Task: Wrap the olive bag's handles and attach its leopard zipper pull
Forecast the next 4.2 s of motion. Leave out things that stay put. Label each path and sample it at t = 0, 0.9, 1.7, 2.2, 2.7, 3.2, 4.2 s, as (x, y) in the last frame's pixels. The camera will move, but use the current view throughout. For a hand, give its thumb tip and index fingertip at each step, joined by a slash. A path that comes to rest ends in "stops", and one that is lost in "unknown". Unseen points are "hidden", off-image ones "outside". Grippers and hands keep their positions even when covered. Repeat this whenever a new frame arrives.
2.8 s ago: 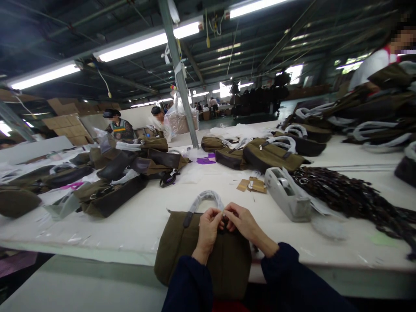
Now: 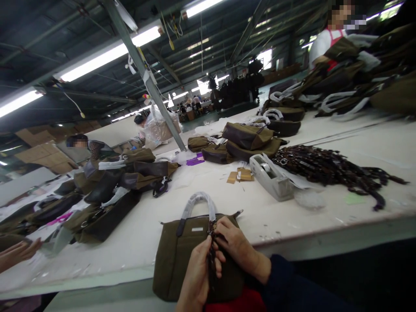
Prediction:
olive handbag with wrapped handles: (198, 258) (199, 258) (198, 258) (199, 260) (198, 259) (199, 259) (199, 240)
right hand: (217, 236)/(215, 238) (211, 228)/(211, 220) (215, 254)/(213, 258) (222, 256)/(219, 255) (224, 247)/(219, 245) (222, 275)/(215, 275) (185, 187)/(182, 175)

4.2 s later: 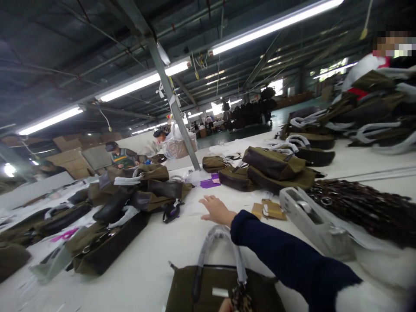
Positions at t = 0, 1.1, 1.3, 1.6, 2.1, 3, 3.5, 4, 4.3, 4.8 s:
olive handbag with wrapped handles: (221, 293) (221, 293) (221, 293) (221, 293) (221, 293) (221, 293) outside (228, 258) (237, 305) (237, 308)
leopard zipper pull charm: hidden hidden (240, 307) (241, 298) (237, 282) (241, 304) (248, 278) (257, 280) (262, 281) (260, 278)
white wrapping paper sheet: (195, 206) (210, 197) (224, 230) outside outside outside outside (255, 280) (244, 292) (240, 286)
right hand: (204, 218)/(201, 203) (227, 193)/(224, 196) (252, 268)/(241, 267) outside outside (244, 281)/(249, 278) (263, 274)/(262, 268) (273, 274)/(280, 274) (281, 265)/(281, 265) (255, 255)/(256, 258)

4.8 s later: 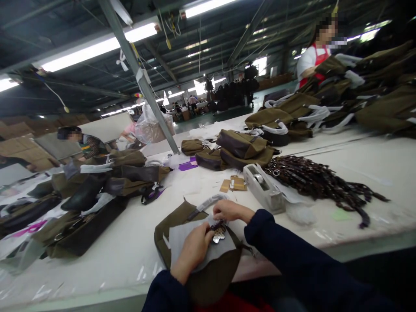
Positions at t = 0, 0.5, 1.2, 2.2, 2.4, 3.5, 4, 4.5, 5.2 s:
leopard zipper pull charm: (217, 233) (213, 234) (198, 248) (211, 236) (211, 237) (217, 232) (218, 231) hidden hidden
white wrapping paper sheet: (202, 241) (200, 242) (196, 244) (198, 243) (198, 242) (199, 242) (198, 249) (203, 237) (203, 239)
left hand: (212, 232)/(212, 236) (210, 233)/(211, 234) (165, 242)/(166, 247) (206, 240)/(208, 239) (201, 237)/(205, 235) (208, 237)/(210, 236) (215, 241)/(217, 241) (204, 247)/(211, 243) (186, 246)/(186, 230)
right hand: (216, 219)/(217, 220) (212, 227)/(209, 225) (208, 238)/(208, 241) (213, 237)/(208, 231) (217, 243)/(210, 234) (221, 256)/(220, 258) (226, 235)/(224, 238) (221, 228)/(222, 229) (222, 231)/(222, 231)

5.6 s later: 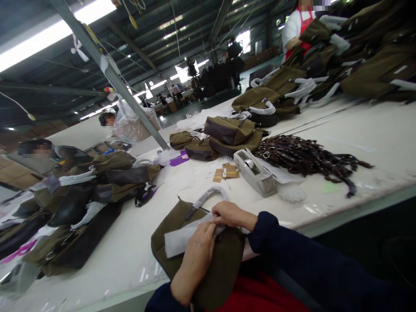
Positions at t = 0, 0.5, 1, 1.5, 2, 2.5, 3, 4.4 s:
white wrapping paper sheet: (192, 236) (191, 239) (188, 240) (190, 239) (190, 239) (189, 243) (187, 249) (189, 244)
left hand: (214, 235)/(220, 226) (212, 240)/(219, 227) (211, 244)/(220, 228) (208, 229)/(212, 226) (206, 224)/(209, 227) (207, 225)/(210, 231) (207, 231)/(212, 235) (205, 222)/(205, 227)
right hand: (215, 221)/(217, 221) (210, 220)/(208, 215) (211, 221)/(211, 224) (211, 225)/(211, 227) (218, 237)/(213, 234) (216, 235)/(211, 233) (218, 232)/(215, 230) (219, 245)/(213, 227)

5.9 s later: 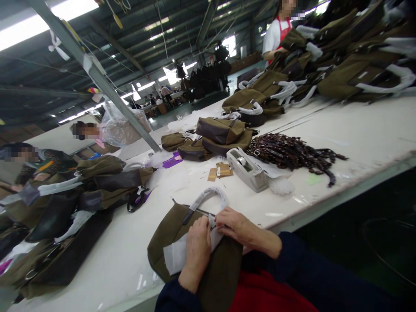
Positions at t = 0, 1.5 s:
right hand: (219, 231)/(220, 232) (217, 225)/(217, 223)

